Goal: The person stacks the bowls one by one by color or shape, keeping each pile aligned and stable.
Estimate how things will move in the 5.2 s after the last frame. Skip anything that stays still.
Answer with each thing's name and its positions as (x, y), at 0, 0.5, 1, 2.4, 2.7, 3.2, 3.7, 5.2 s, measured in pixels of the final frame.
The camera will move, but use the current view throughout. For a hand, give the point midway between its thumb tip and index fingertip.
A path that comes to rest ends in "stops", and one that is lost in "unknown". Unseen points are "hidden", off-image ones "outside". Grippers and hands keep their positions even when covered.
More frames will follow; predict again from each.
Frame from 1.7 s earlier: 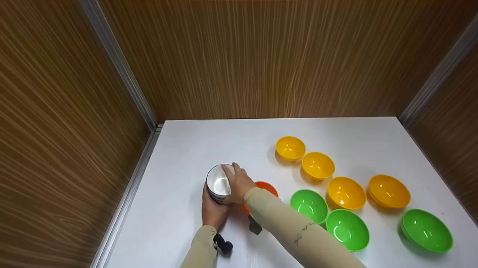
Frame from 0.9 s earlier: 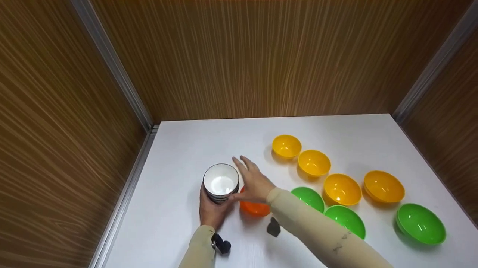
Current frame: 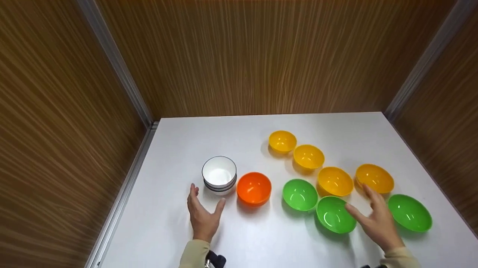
green plastic bowl: (336, 214) (336, 214) (336, 214) (337, 215) (336, 215) (337, 214) (339, 216) (300, 190)

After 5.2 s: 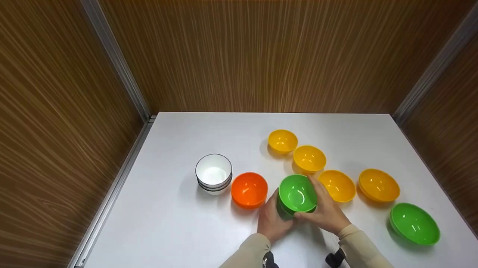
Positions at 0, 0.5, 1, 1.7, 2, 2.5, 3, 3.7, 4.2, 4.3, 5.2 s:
green plastic bowl: (415, 224) (415, 224) (415, 224) (415, 224) (415, 224) (415, 224) (415, 224) (415, 224) (415, 224) (407, 219) (405, 212)
right hand: (305, 192) (304, 193) (304, 196) (303, 197) (310, 194) (354, 184) (403, 191) (397, 204) (395, 207) (397, 208) (399, 205)

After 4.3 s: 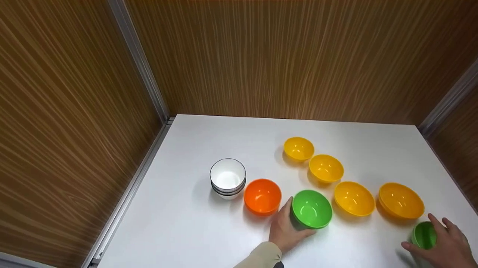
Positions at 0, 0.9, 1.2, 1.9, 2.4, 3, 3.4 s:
green plastic bowl: (432, 240) (430, 232) (431, 224) (383, 198) (331, 194) (311, 197) (309, 196)
left hand: (307, 210) (307, 211) (306, 209) (308, 210) (309, 209) (308, 204) (304, 201)
right hand: (420, 226) (423, 224) (425, 212) (374, 188) (323, 188) (303, 192) (300, 193)

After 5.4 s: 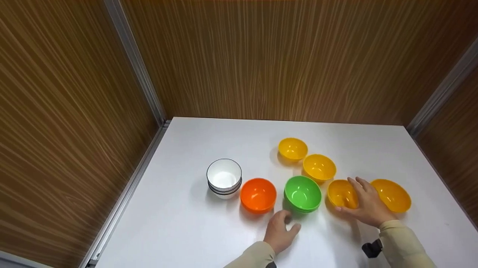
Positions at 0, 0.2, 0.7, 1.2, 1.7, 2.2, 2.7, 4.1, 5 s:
yellow plastic bowl: (344, 195) (344, 195) (345, 196) (343, 197) (340, 210) (337, 219) (335, 222) (331, 230) (332, 230)
left hand: (301, 218) (313, 229) (326, 231) stops
right hand: (346, 191) (345, 190) (345, 194) (344, 194) (342, 207) (338, 215) (337, 219) (367, 184) (385, 186)

